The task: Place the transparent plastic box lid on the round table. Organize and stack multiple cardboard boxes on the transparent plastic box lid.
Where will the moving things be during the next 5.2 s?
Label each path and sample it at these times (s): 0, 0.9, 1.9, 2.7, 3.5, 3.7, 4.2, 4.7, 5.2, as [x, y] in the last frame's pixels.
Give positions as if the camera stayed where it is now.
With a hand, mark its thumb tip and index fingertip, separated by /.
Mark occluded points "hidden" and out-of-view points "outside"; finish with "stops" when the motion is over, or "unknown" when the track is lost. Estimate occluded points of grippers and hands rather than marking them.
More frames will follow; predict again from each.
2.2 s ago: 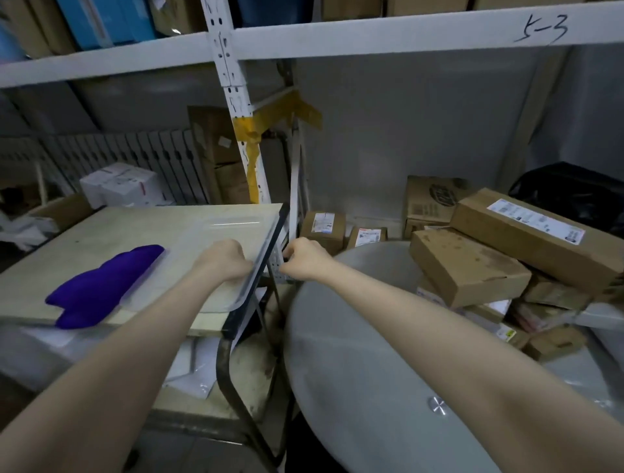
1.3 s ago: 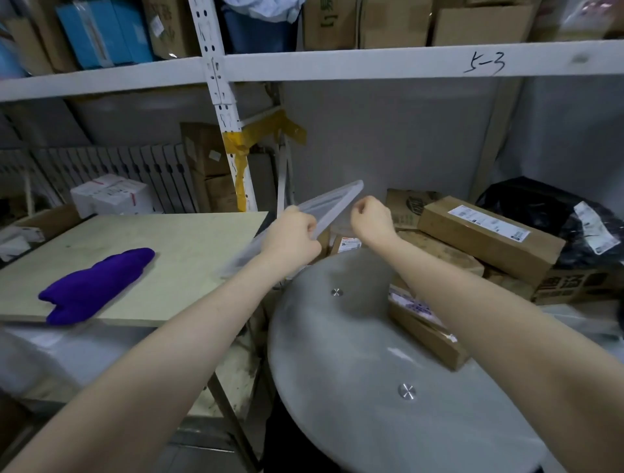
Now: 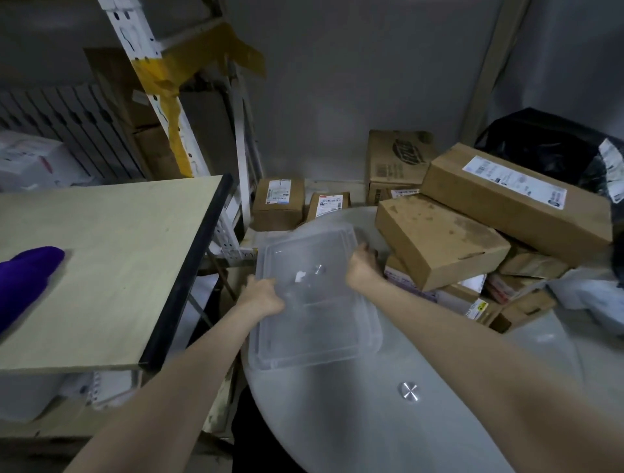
transparent plastic box lid: [312, 295] [318, 318] stops
long cardboard box with white label: [515, 203] [515, 203] [498, 186] [398, 181] [320, 205] [274, 199] [287, 241] [307, 231] [312, 244]
left hand: [278, 300]/[275, 283] [376, 229]/[355, 214] [451, 267]/[421, 215] [331, 149]/[324, 150] [277, 182]/[255, 186] [216, 169]/[245, 194] [258, 206]/[243, 216] [273, 220]/[264, 228] [270, 242]/[262, 240]
right hand: [360, 257]/[368, 247] [427, 187]/[441, 145] [512, 217]/[513, 175] [449, 148]/[434, 169] [322, 206]/[349, 169] [301, 228]/[317, 185] [315, 275]/[312, 244] [331, 242]/[320, 236] [380, 197]/[370, 186]

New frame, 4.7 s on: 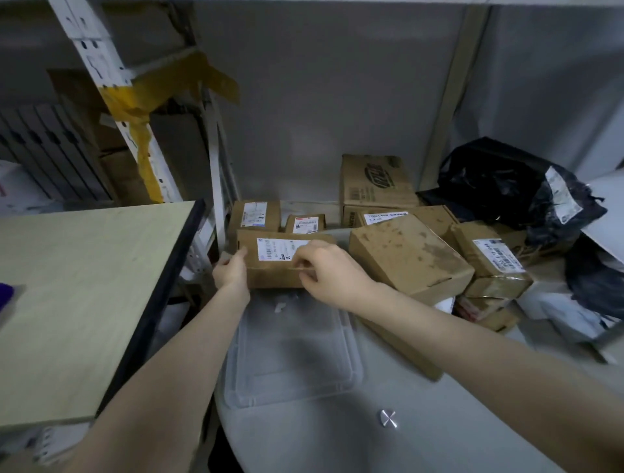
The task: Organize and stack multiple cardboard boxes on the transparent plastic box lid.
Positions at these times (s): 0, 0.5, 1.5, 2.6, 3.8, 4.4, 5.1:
long cardboard box with white label: [283, 258] [288, 270] [288, 277] stops
stained plain cardboard box: [410, 258] [410, 258] [404, 259] [284, 304] [260, 322] [270, 329] [276, 333]
left hand: [248, 246]/[239, 254] [245, 269]/[237, 267] [354, 227]/[353, 229] [247, 316]/[252, 285] [229, 311]/[219, 313] [243, 317]/[240, 316] [383, 227]/[362, 238]
right hand: [306, 270]/[295, 264] [353, 226]/[343, 214] [403, 318]/[397, 260] [324, 295]/[327, 280] [308, 343]/[296, 303] [323, 320]/[305, 316] [434, 244]/[465, 213]

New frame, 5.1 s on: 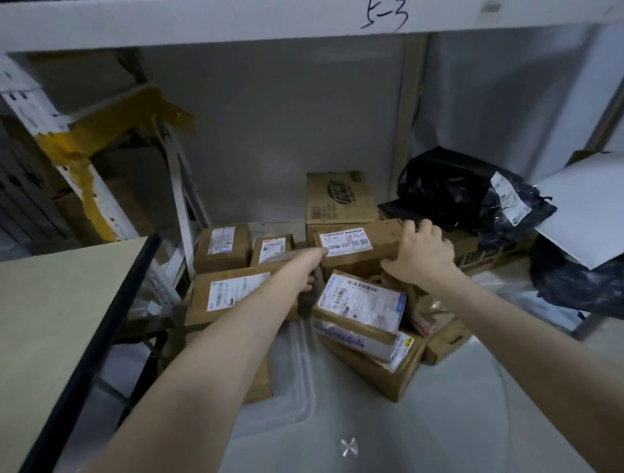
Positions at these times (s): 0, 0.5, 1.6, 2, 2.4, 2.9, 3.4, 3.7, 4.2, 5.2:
flat cardboard box with 12V4A barcode label: [361, 245] [356, 241] [264, 229] [232, 260] [207, 274] [211, 267] [234, 284] [233, 286] [228, 295] [228, 295]
narrow taped cardboard box with labels: [421, 289] [421, 289] [421, 289] [421, 289] [421, 289] [421, 289] [421, 289] [421, 289] [400, 287] [330, 306]
left hand: [332, 248]/[316, 259] [339, 234]/[327, 241] [179, 218]/[214, 262] [148, 249]/[169, 277] [151, 265]/[152, 282] [169, 282]/[169, 268] [201, 290]/[198, 283] [204, 289]/[200, 283] [278, 270]/[287, 264] [312, 291]/[301, 271]
right hand: [380, 260]/[408, 227] [384, 257]/[412, 223] [299, 214]/[318, 195] [275, 245]/[294, 236] [298, 266]/[269, 220] [265, 266]/[274, 237] [274, 279]/[274, 273] [273, 271]/[277, 258] [346, 258]/[385, 225] [344, 286]/[327, 301]

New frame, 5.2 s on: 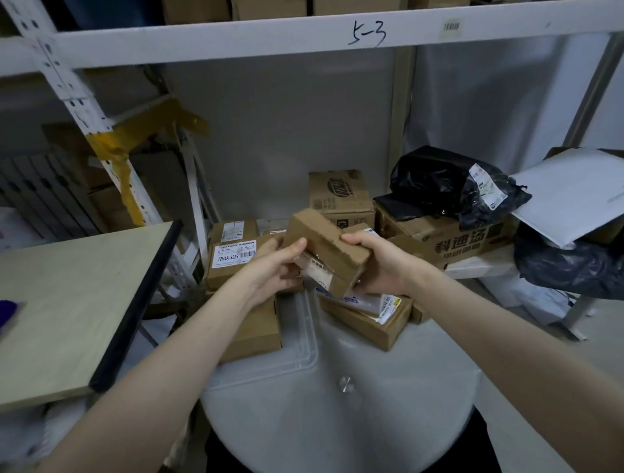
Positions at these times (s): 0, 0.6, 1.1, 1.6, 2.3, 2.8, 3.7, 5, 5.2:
stained plain cardboard box: [252, 332] [252, 332] [252, 332] [245, 324] [238, 320] [226, 321] [233, 332] stops
narrow taped cardboard box with labels: [327, 252] [298, 285] [276, 292] [303, 306] [292, 306] [289, 314] stops
cardboard box with purple-printed white tape: [353, 297] [353, 297] [353, 297] [353, 297] [353, 297] [353, 297] [331, 264] [299, 242] [288, 243]
left hand: [313, 243]/[305, 236] [271, 265]/[276, 269] [269, 274]/[275, 266] [267, 309]/[260, 292] [247, 342]/[249, 303] [284, 320]/[284, 305] [298, 286]/[294, 278] [245, 263]/[250, 258] [252, 255]/[256, 248]
right hand: [338, 241]/[325, 255] [312, 272]/[291, 289] [284, 299]/[286, 285] [300, 309]/[318, 287] [295, 306]/[316, 304] [305, 288]/[304, 287] [332, 261]/[346, 243] [313, 234]/[306, 241] [296, 235]/[294, 243]

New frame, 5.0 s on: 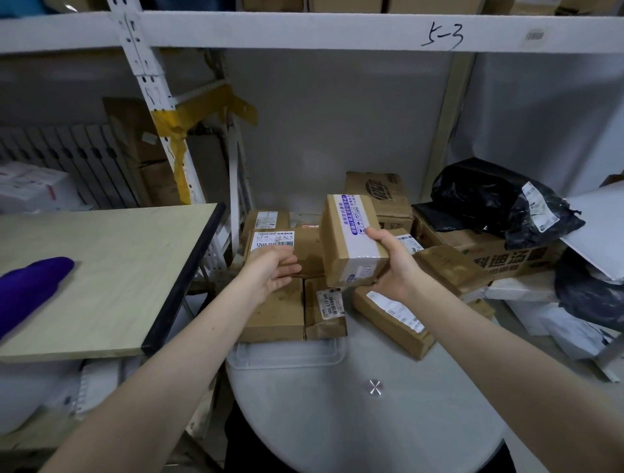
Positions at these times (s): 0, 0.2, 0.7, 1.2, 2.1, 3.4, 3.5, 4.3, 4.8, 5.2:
cardboard box with purple-printed white tape: [351, 239] [341, 238] [289, 227] [265, 281] stops
small cardboard box with red-and-white tape and two labels: [453, 271] [453, 271] [453, 271] [453, 271] [453, 271] [373, 225] [367, 225] [364, 224] [351, 248] [333, 281]
left hand: [292, 253]/[295, 248] [301, 245]/[304, 239] [295, 232]/[283, 233] [239, 267]/[231, 268] [315, 249]/[311, 236] [354, 216]/[363, 231] [353, 218]/[360, 227] [299, 230]/[304, 235] [280, 243]/[283, 240] [290, 273]/[285, 260]
right hand: [364, 232]/[353, 239] [347, 232]/[341, 239] [307, 232]/[316, 215] [288, 267]/[287, 272] [385, 249]/[399, 237] [406, 227]/[367, 243] [398, 229]/[365, 242] [397, 226]/[353, 250] [378, 243]/[359, 263] [345, 277]/[348, 285]

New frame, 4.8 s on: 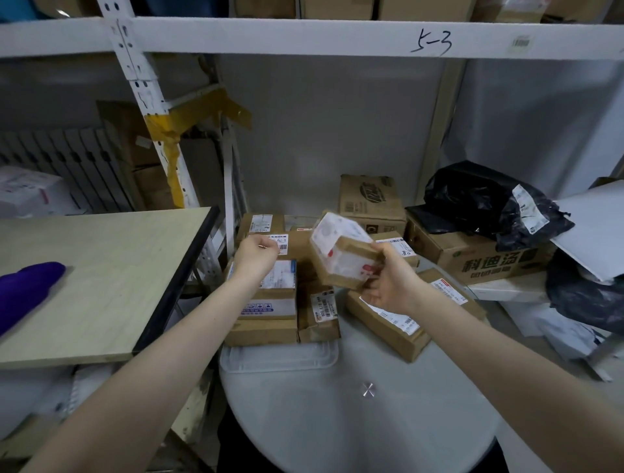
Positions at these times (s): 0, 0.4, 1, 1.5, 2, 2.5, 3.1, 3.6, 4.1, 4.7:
small cardboard box with red-and-white tape and two labels: [343, 251] [326, 284] [319, 286] stops
small cardboard box with label and handwritten mark: [397, 250] [397, 250] [397, 250] [389, 246] [384, 212] [375, 205] [354, 220] [316, 192] [280, 191] [259, 220]
left hand: [273, 246]/[276, 243] [283, 276]/[278, 263] [311, 262]/[310, 252] [320, 243]/[322, 239] [335, 230]/[335, 224] [349, 207]/[327, 203] [343, 216]/[303, 208] [324, 193]/[303, 206] [278, 188]/[278, 197] [250, 206]/[241, 219]
right hand: [370, 246]/[351, 266] [338, 280]/[341, 288] [363, 256]/[371, 262] [372, 263]/[407, 247] [391, 216]/[399, 217] [412, 212]/[367, 225] [388, 219]/[357, 233] [313, 225]/[342, 190] [296, 199]/[307, 200] [336, 216]/[332, 217]

